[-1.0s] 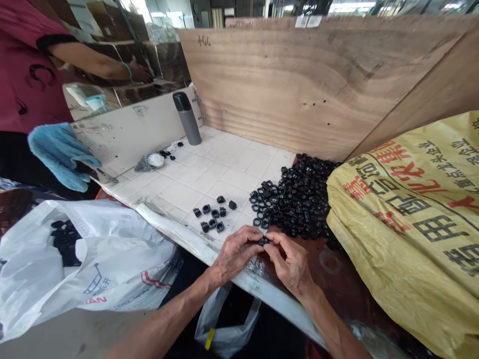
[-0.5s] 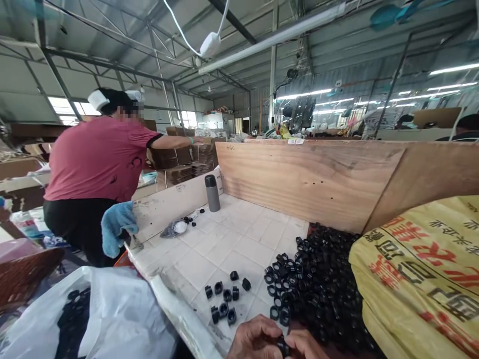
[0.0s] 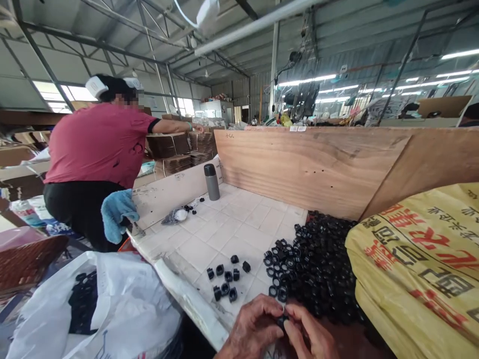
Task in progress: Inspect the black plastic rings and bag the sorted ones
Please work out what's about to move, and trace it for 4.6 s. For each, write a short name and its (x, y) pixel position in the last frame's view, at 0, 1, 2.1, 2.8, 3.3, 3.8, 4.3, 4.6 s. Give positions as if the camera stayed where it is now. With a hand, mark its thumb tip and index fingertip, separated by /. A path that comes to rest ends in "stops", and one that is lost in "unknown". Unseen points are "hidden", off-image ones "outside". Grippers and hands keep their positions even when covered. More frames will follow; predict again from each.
black plastic ring: (282, 320) (281, 316) (266, 357) outside (268, 349) (261, 326) (249, 293) (249, 293)
left hand: (280, 331)/(279, 314) (281, 325)/(280, 312) outside/(269, 352) outside/(268, 354) (258, 349)/(265, 342) (252, 325)/(262, 319) (281, 334)/(284, 314) (290, 330)/(290, 316)
right hand: (288, 319)/(284, 311) (290, 322)/(286, 316) (273, 352)/(271, 358) (274, 354)/outside (268, 355)/(270, 354) (299, 332)/(304, 340) (319, 327)/(314, 310) (319, 315)/(313, 302)

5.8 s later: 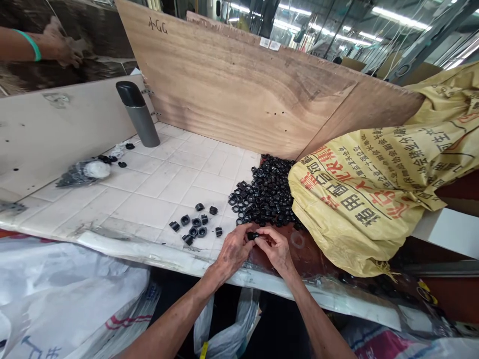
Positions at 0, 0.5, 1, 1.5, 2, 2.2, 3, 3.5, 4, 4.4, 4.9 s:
left hand: (251, 240)/(254, 227) (254, 240)/(258, 233) (257, 243)/(260, 237) (258, 241)/(258, 235) (254, 239)/(254, 231) (254, 239)/(255, 231) (255, 239)/(257, 231) (257, 242)/(259, 233) (256, 244)/(260, 236) (254, 242)/(259, 236) (222, 239)/(228, 229)
right hand: (259, 239)/(258, 233) (259, 238)/(259, 235) (261, 234)/(262, 247) (261, 238)/(258, 239) (266, 237)/(261, 247) (261, 238)/(259, 240) (261, 237)/(258, 235) (261, 237)/(260, 235) (260, 237)/(258, 239) (259, 237)/(257, 238) (273, 229)/(273, 230)

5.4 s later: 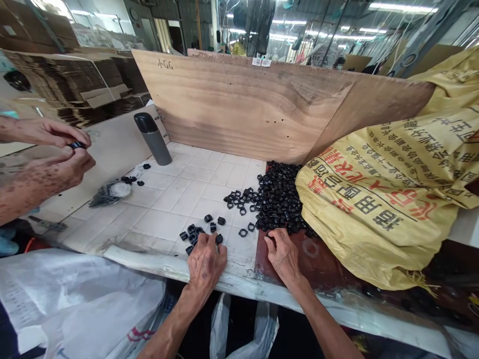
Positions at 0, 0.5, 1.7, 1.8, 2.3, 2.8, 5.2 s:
black plastic ring: (242, 232) (245, 232) (258, 242) (259, 242) (256, 241) (257, 242) (251, 236)
left hand: (217, 243)/(215, 232) (247, 236)/(249, 232) (261, 247)/(259, 240) (262, 247)/(260, 241) (259, 245)/(255, 239) (259, 247)/(256, 240) (255, 247)/(252, 240)
right hand: (270, 238)/(268, 238) (268, 243)/(265, 238) (264, 244)/(262, 242) (264, 244)/(261, 242) (291, 236)/(288, 229) (281, 221)/(283, 219) (281, 239)/(279, 235)

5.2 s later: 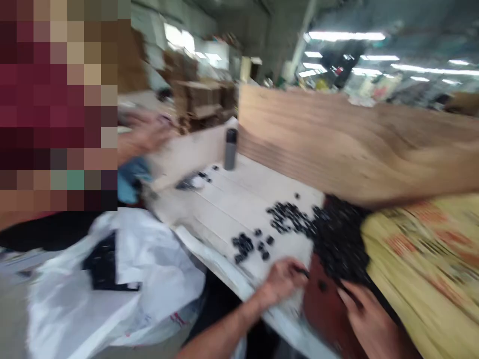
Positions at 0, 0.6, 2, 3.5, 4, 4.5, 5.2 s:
black plastic ring: (305, 273) (307, 272) (305, 270) hidden (271, 255) stops
black plastic ring: hidden hidden hidden hidden (312, 260) (317, 268) (318, 265)
left hand: (310, 289)/(306, 278) (315, 278)/(306, 268) (317, 276)/(312, 270) (295, 264)/(300, 255) (311, 265)/(314, 266) (324, 274)/(315, 262) (320, 268)/(316, 256)
right hand: (344, 294)/(340, 288) (326, 288)/(319, 280) (317, 275)/(311, 272) (338, 288)/(332, 284) (331, 279)/(327, 273) (332, 273)/(325, 266) (329, 272)/(326, 265)

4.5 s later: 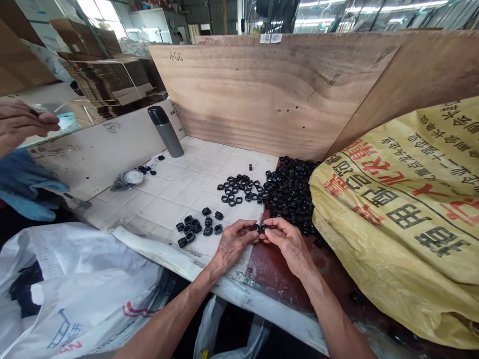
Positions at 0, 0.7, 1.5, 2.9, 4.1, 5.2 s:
black plastic ring: (256, 228) (254, 225) (258, 226) (257, 226) (243, 236) (226, 233)
left hand: (260, 232)/(257, 223) (254, 227)/(255, 217) (259, 233)/(257, 224) (258, 229)/(257, 222) (242, 238)/(249, 236) (272, 230)/(274, 220)
right hand: (266, 229)/(265, 224) (264, 229)/(264, 222) (262, 228)/(263, 228) (262, 231)/(261, 231) (277, 225)/(277, 230) (284, 228)/(283, 226)

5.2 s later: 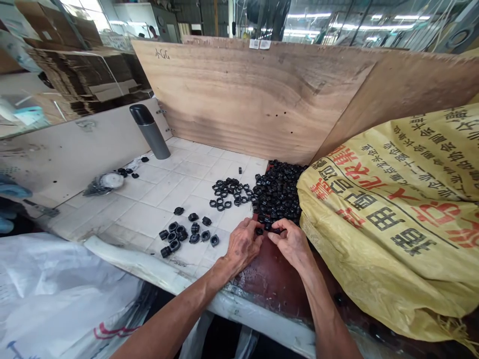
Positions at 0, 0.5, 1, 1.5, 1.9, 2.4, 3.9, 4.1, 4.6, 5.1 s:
black plastic ring: (259, 230) (257, 220) (252, 227) (253, 232) (251, 231) (251, 231) (250, 231) (249, 231) (250, 232) hidden
left hand: (261, 235)/(262, 225) (257, 223)/(263, 217) (252, 230)/(256, 226) (254, 238)/(254, 226) (254, 238)/(253, 228) (253, 238)/(253, 228) (252, 237)/(253, 228) (253, 238)/(252, 229) (251, 239)/(253, 228) (198, 237)/(208, 225)
right hand: (273, 232)/(272, 231) (267, 239)/(261, 230) (267, 229)/(266, 226) (257, 235)/(256, 228) (256, 231)/(255, 227) (259, 230)/(253, 227) (256, 231)/(254, 230) (255, 233)/(255, 235) (254, 234)/(253, 234) (264, 227)/(264, 229)

